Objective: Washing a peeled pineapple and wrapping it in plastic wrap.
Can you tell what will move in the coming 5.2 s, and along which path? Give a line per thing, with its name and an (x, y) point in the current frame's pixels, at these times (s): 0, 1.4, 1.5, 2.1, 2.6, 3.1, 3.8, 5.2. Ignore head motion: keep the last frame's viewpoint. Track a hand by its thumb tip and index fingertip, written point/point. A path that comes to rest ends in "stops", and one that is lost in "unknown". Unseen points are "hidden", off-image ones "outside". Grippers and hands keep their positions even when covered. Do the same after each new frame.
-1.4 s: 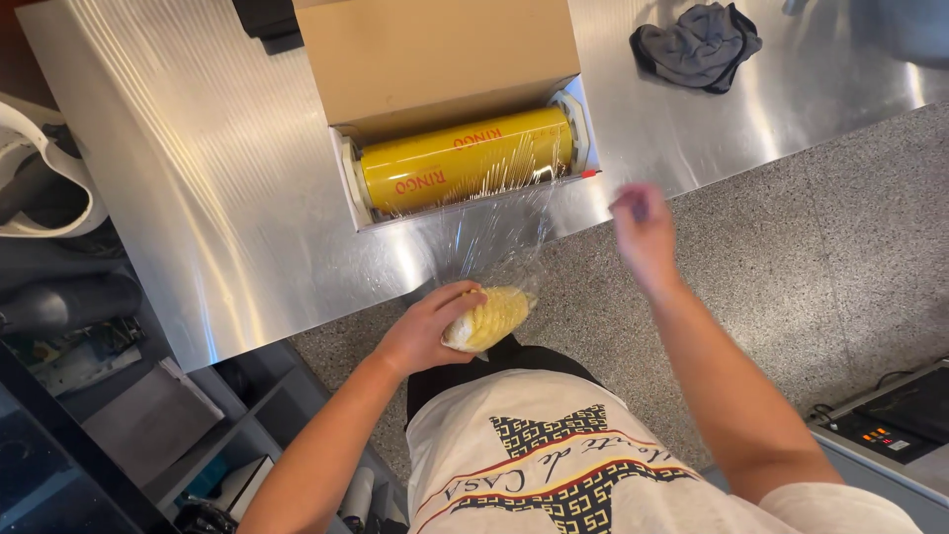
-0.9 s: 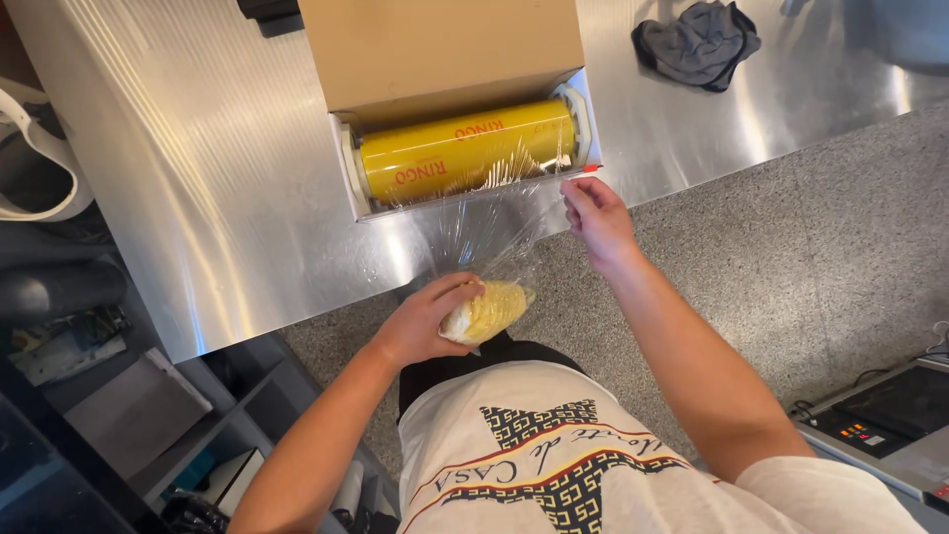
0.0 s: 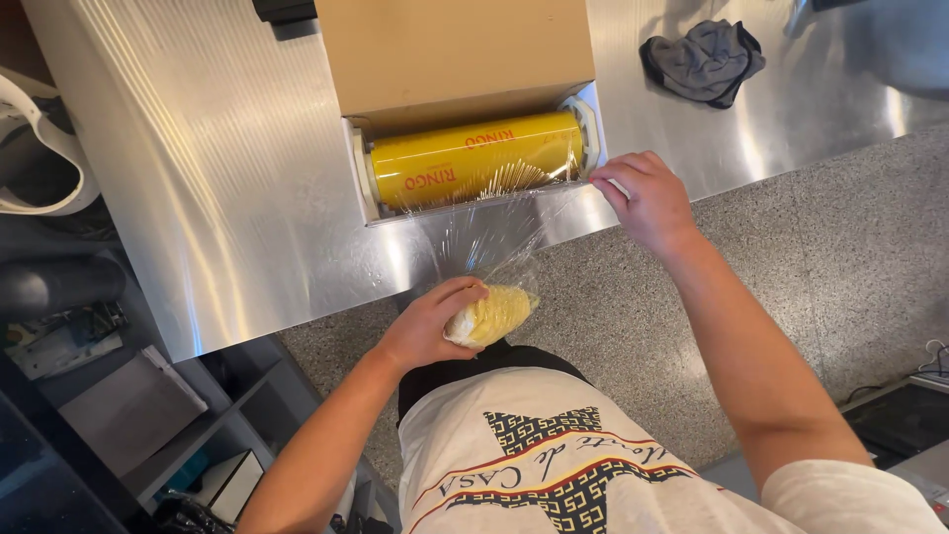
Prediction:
peeled pineapple: (488, 316) (496, 335) (505, 338) (638, 373) (774, 352) (742, 268) (714, 257) (764, 309)
sheet of clear plastic wrap: (483, 248) (462, 271) (486, 271) (616, 327) (764, 339) (745, 275) (763, 282) (769, 304)
red slide cutter: (592, 178) (375, 223) stops
left hand: (474, 353)/(484, 292) (484, 373)/(490, 314) (490, 377)/(500, 320) (601, 419)/(621, 344) (755, 419)/(705, 273) (728, 323)/(691, 233) (707, 301)/(672, 223) (671, 291)/(680, 293)
right hand: (597, 184)/(598, 176) (451, 247)/(440, 228) (531, 237)/(527, 223) (661, 305)/(660, 261) (796, 357)/(800, 323) (772, 319)/(761, 311) (825, 304)/(815, 295) (905, 295)/(917, 287)

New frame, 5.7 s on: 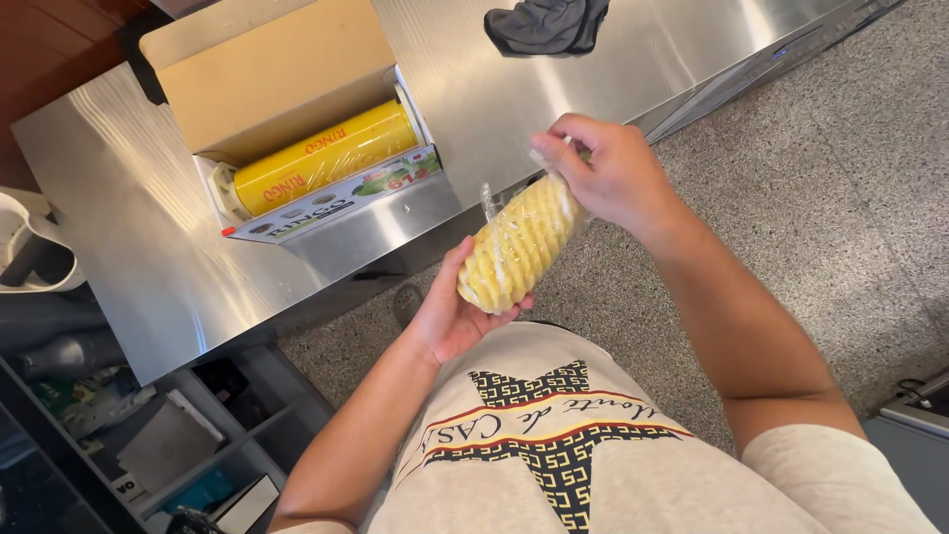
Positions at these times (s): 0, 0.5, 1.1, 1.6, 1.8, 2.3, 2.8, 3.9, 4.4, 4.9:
peeled pineapple: (519, 240) (499, 212) (418, 194) (485, 216) (551, 220) (688, 61) outside outside hidden hidden
sheet of clear plastic wrap: (519, 234) (502, 206) (418, 194) (485, 216) (551, 220) (688, 61) outside outside hidden hidden
left hand: (466, 238)/(521, 256) (446, 237)/(486, 225) (431, 241)/(434, 209) (491, 221)/(511, 200) (547, 249)/(565, 265) (669, 93)/(646, 47) outside outside outside outside
right hand: (537, 151)/(550, 150) (505, 300)/(447, 215) (499, 248)/(471, 183) (527, 297)/(516, 241) (591, 276)/(570, 229) (677, 124)/(637, 130) (658, 38)/(661, 46) outside outside outside

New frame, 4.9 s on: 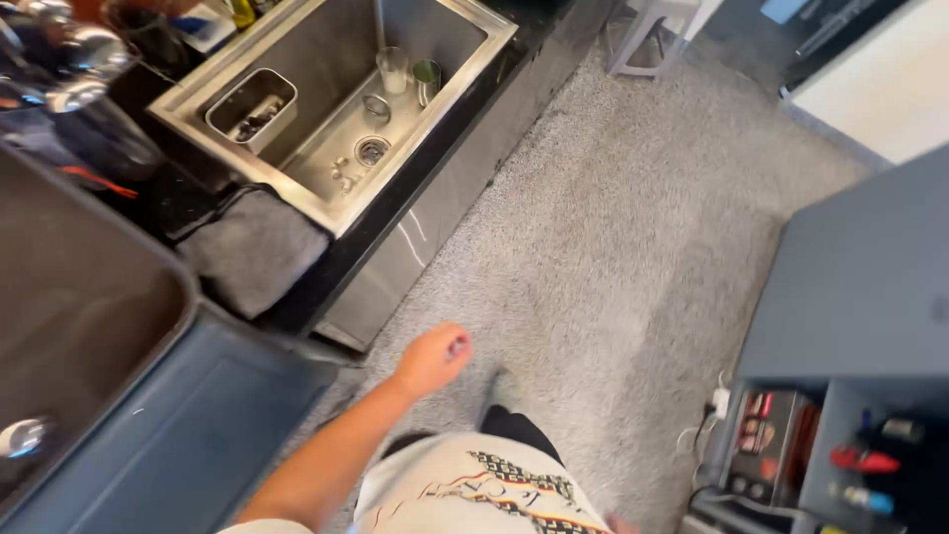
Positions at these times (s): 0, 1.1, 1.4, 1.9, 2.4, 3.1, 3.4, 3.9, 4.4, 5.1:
peeled pineapple: hidden outside outside outside outside outside outside outside outside (362, 18)
small clear plastic bag: hidden outside outside outside outside (440, 10) outside outside stops
left hand: (473, 359)/(470, 352) outside outside outside outside outside outside outside outside (375, 10)/(357, 14)
right hand: (606, 510)/(600, 514) outside outside outside outside outside outside outside outside outside

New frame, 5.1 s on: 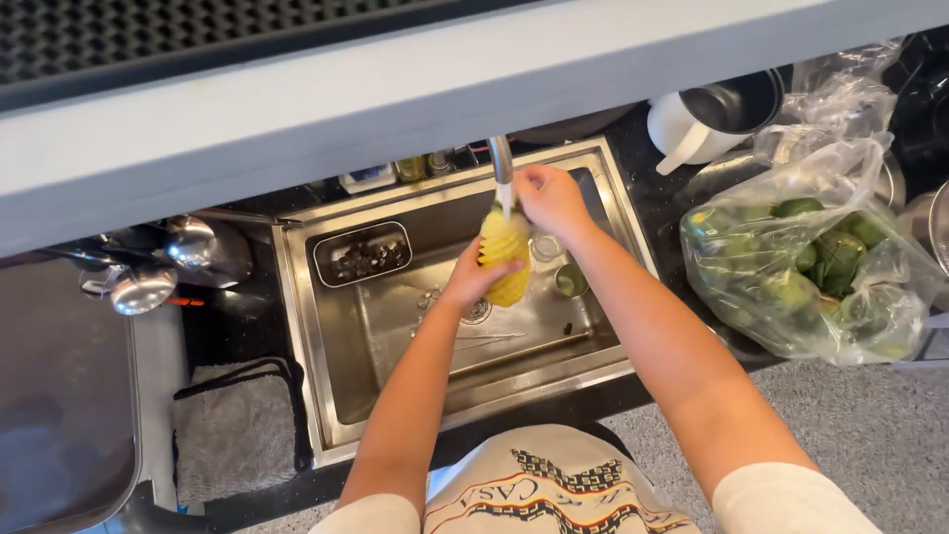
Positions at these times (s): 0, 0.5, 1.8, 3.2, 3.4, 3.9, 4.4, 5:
peeled pineapple: (504, 255) (516, 222) (491, 223) (497, 230) (499, 230) (510, 216) (504, 210) (503, 217)
left hand: (520, 261)/(510, 234) (504, 195)/(499, 191) (482, 197)/(505, 191) (469, 218)/(500, 206) (467, 214)/(501, 202) (476, 211)/(512, 199) (460, 206)/(488, 198) (486, 198)/(476, 188)
right hand: (505, 176)/(515, 187) (539, 203)/(509, 206) (508, 220)/(502, 195) (490, 229)/(488, 205) (501, 250)/(493, 201) (501, 257)/(513, 184) (508, 239)/(547, 187) (539, 212)/(520, 211)

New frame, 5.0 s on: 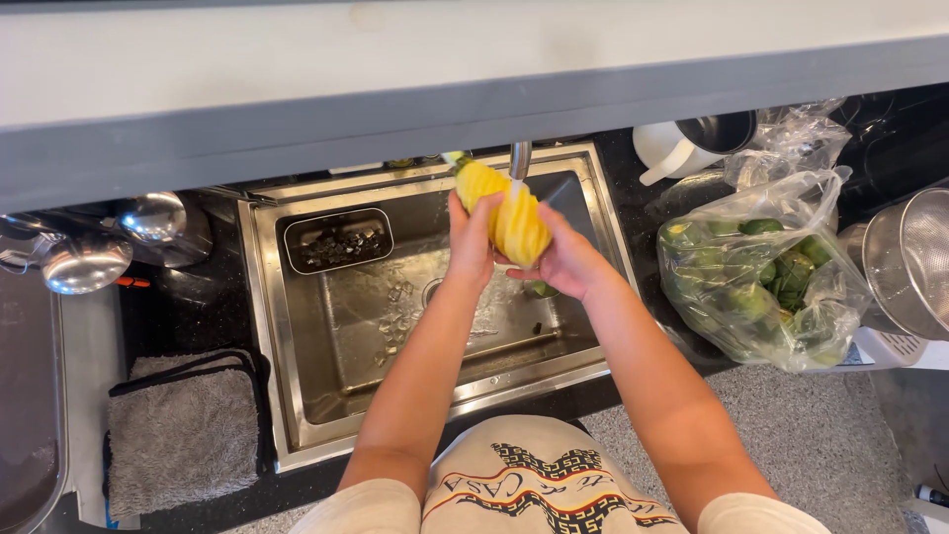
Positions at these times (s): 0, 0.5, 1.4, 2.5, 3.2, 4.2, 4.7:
peeled pineapple: (501, 212) (519, 227) (538, 225) (506, 221) (497, 213) (515, 214) (533, 212)
left hand: (489, 191)/(473, 180) (466, 169)/(497, 173) (505, 147)/(542, 162) (515, 210)/(485, 188) (459, 192)/(477, 188) (506, 187)/(505, 178) (553, 244)/(533, 189)
right hand: (541, 210)/(517, 207) (519, 265)/(545, 219) (572, 230)/(524, 231) (546, 218)/(533, 208) (502, 209)/(528, 184) (511, 264)/(549, 206) (502, 255)/(505, 228)

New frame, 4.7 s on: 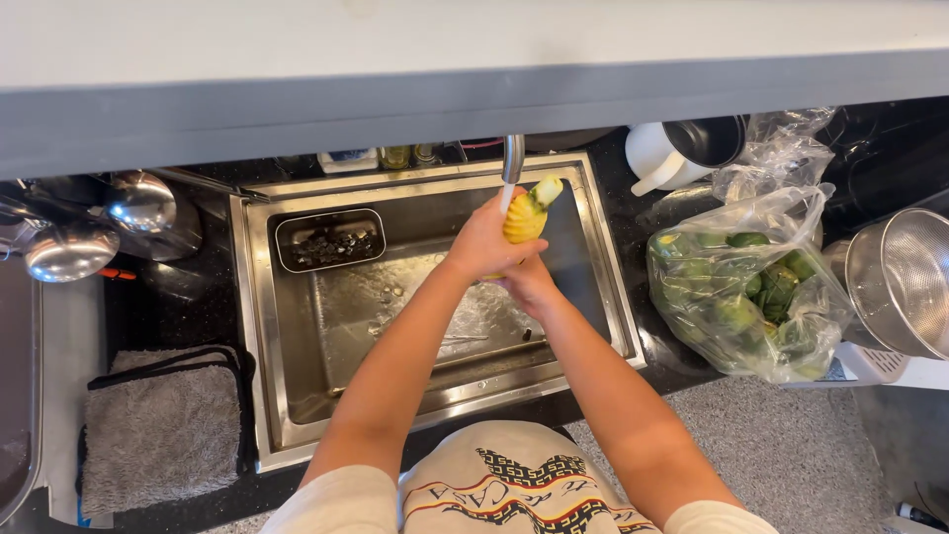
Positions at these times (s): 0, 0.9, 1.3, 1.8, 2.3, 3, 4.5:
peeled pineapple: (525, 217) (547, 279) (540, 265) (465, 255) (441, 303) (421, 316) outside
left hand: (543, 248)/(525, 194) (476, 133)/(479, 132) (529, 257)/(530, 228) (504, 279)/(478, 247) (471, 301)/(439, 291) (458, 314)/(421, 303) outside
right hand: (493, 258)/(496, 232) (530, 309)/(523, 268) (515, 299)/(533, 254) (547, 273)/(552, 236) (556, 298)/(542, 285) (520, 326)/(507, 286) outside/(38, 448)

